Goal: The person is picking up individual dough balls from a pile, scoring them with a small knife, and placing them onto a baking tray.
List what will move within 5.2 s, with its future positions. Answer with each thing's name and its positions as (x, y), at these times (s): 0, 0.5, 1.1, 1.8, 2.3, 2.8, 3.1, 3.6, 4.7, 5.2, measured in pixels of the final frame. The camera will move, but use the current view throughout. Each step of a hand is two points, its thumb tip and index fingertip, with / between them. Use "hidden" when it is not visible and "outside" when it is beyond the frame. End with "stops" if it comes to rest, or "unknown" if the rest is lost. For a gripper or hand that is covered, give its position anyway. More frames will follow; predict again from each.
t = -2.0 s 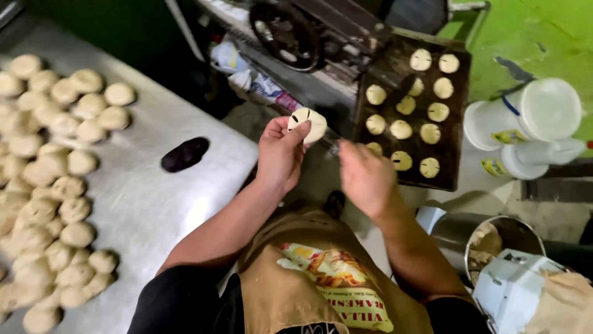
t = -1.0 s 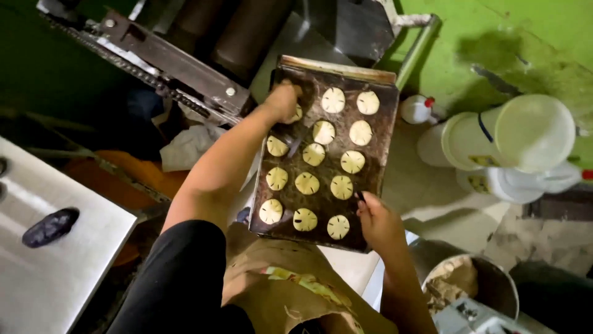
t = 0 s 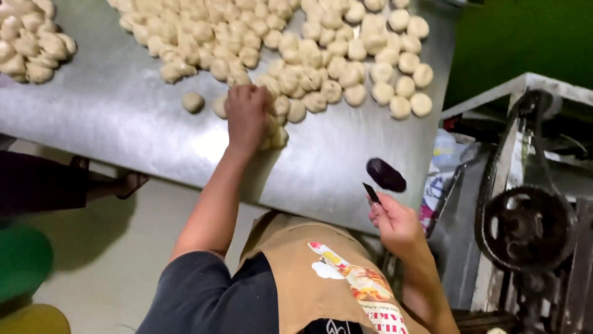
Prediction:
small knife with teal and black handle: (373, 196) (402, 199) (390, 213) (342, 215) (384, 222) (337, 230) (308, 232) (343, 278) outside outside
round dough piece: hidden (271, 115) (304, 173) (320, 173) (327, 178) (286, 199) (272, 216) (238, 247) outside outside
left hand: (265, 101)/(263, 95) (283, 120)/(272, 103) (313, 201)/(311, 176) (315, 168)/(318, 161) (316, 184)/(308, 150) (287, 216)/(277, 202) (265, 231)/(259, 217) (224, 258)/(232, 237) outside outside
right hand: (375, 206)/(367, 199) (406, 209)/(393, 203) (398, 223)/(388, 219) (342, 228)/(341, 218) (390, 242)/(386, 228) (343, 245)/(336, 235) (316, 251)/(311, 240) (303, 270)/(292, 265) outside outside

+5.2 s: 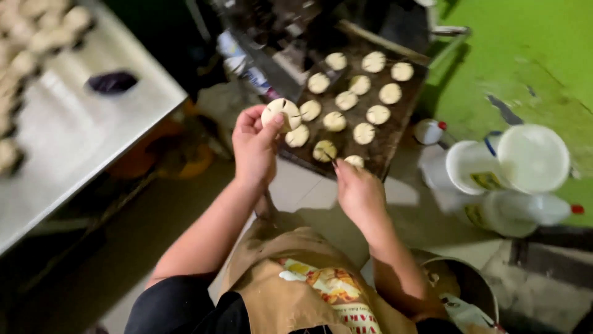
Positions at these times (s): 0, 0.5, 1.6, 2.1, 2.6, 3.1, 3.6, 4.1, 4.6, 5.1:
small knife with teal and black handle: (335, 164) (377, 173) (100, 111) (66, 97) stops
dark metal baking tray: (354, 104) (354, 104) (354, 104) (350, 106) (349, 111) (353, 116) (329, 130) (333, 156) (344, 152) (345, 146)
round dough piece: (281, 116) (349, 49) (341, 47) stops
left hand: (282, 115)/(268, 108) (343, 54)/(344, 47) (100, 129)/(83, 127) (291, 135)/(279, 123) (298, 125)/(280, 132) (297, 125)/(282, 126) (259, 123)/(255, 131) (267, 166)/(265, 175) (281, 148)/(277, 156) (257, 174)/(257, 184)
right hand: (337, 171)/(337, 162) (374, 163)/(373, 158) (374, 156)/(385, 143) (382, 169)/(386, 168) (388, 161)/(392, 168) (391, 170)/(391, 176) (348, 190)/(352, 197) (371, 220)/(373, 221) (374, 212)/(375, 213) (386, 240)/(392, 237)

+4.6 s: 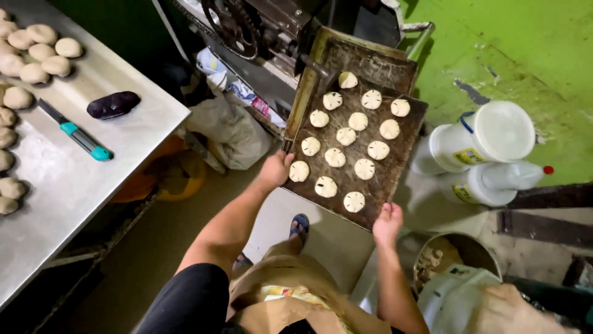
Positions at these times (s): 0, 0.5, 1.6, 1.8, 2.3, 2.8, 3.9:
dark metal baking tray: (352, 148) (359, 141) outside outside outside outside outside
left hand: (293, 153)/(287, 161) (277, 180)/(277, 190) outside outside outside outside outside
right hand: (386, 203)/(387, 203) (408, 225)/(412, 221) outside outside outside outside outside

